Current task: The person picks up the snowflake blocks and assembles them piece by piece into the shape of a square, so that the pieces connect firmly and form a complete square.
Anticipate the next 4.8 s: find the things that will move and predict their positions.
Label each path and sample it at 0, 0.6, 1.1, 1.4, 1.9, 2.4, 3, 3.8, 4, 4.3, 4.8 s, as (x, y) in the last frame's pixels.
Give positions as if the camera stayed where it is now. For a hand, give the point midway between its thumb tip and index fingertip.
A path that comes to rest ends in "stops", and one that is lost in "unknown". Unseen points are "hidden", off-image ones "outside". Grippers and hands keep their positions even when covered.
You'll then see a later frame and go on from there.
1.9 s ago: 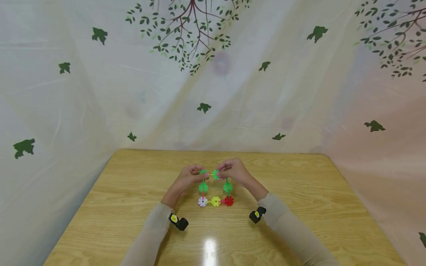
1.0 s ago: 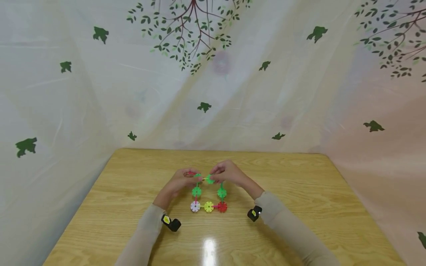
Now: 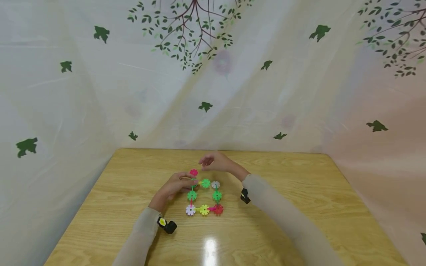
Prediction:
multicolored snowflake block square frame: (204, 197) (204, 197) (204, 198) (204, 197) (204, 197) (205, 194) (207, 190) (210, 186) stops
pink snowflake block: (194, 173) (194, 173) (193, 173) (194, 173) (204, 171) (208, 169) (215, 167) (217, 169) stops
left hand: (197, 180) (197, 181) (197, 182) (197, 182) (198, 181) (201, 181) (202, 179) (204, 173) (205, 172) stops
right hand: (202, 166) (195, 171) (193, 173) (194, 173) (203, 172) (208, 170) (215, 166) (219, 168) stops

